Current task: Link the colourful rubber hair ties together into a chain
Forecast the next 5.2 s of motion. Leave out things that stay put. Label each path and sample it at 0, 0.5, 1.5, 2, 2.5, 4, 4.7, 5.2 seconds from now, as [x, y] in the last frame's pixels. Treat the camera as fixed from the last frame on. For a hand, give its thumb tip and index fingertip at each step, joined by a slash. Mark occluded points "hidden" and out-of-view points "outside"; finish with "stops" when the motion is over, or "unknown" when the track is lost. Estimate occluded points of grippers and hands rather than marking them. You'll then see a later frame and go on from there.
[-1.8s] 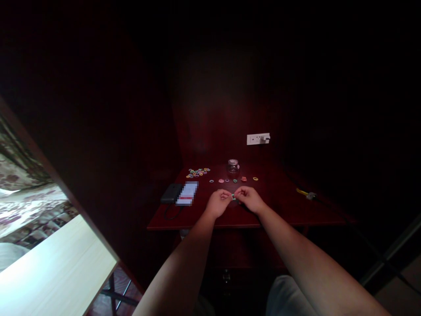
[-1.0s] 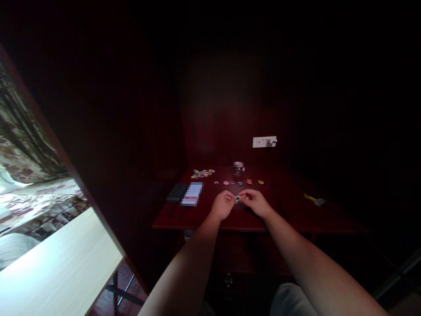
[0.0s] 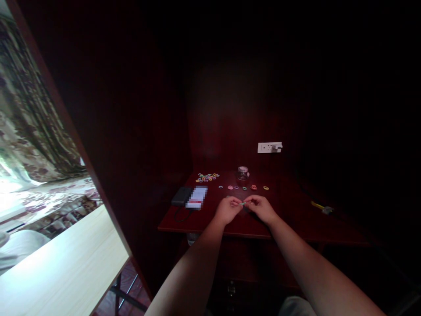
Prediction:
green hair tie: [243, 204] [244, 203] [243, 203] [243, 204] [241, 202] [246, 185] [245, 188] [242, 186]
left hand: [243, 206]/[242, 204] [242, 205]/[242, 205] [242, 203]/[241, 202] [242, 205]/[242, 202] [242, 202]/[241, 201] [245, 184]/[246, 184] [243, 188]/[244, 187] [242, 184]/[242, 184]
right hand: [244, 204]/[244, 203] [246, 202]/[247, 202] [244, 204]/[246, 203] [244, 204]/[244, 202] [242, 205]/[242, 202] [251, 188]/[252, 189] [258, 188]/[258, 188] [258, 188]/[258, 188]

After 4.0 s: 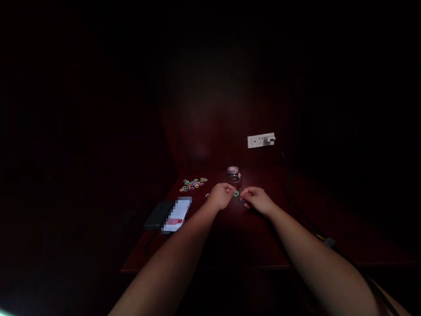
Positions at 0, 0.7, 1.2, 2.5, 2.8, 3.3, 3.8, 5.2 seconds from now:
left hand: [234, 192]/[235, 191] [234, 194]/[235, 193] [233, 189]/[233, 189] [238, 192]/[236, 192] [239, 197]/[238, 194] [231, 193]/[230, 191] [178, 186]/[181, 185] [195, 188]/[195, 187]
right hand: [242, 196]/[243, 198] [251, 194]/[251, 195] [250, 194]/[251, 195] [250, 193]/[250, 195] [251, 194]/[250, 195] [249, 197]/[249, 198] [237, 208]/[238, 211] [237, 207]/[237, 209]

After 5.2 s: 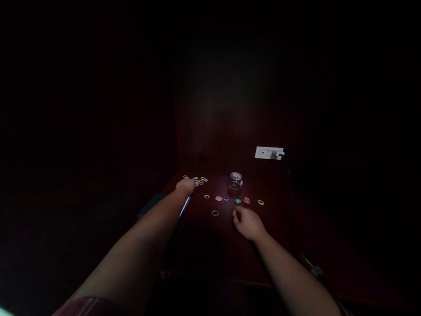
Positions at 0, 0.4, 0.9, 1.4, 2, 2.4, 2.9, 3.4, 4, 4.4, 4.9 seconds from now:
light purple hair tie: hidden [191, 168] [185, 184] [193, 198] [196, 201] [214, 216] [230, 227] stops
left hand: [195, 186]/[194, 186] [189, 169]/[193, 168] [184, 182]/[187, 179] [193, 193]/[194, 191] [195, 197]/[197, 195] [213, 213]/[214, 209] [227, 228]/[229, 223] [231, 231]/[229, 228] [232, 233]/[231, 223] [232, 230]/[231, 227] [229, 227]/[231, 228]
right hand: [236, 215]/[236, 217] [236, 215]/[234, 215] [225, 205]/[222, 200] [228, 208]/[223, 199] [222, 207]/[217, 198] [215, 223]/[213, 215] [234, 229]/[232, 231] [231, 233]/[231, 222] [234, 230]/[232, 228] stops

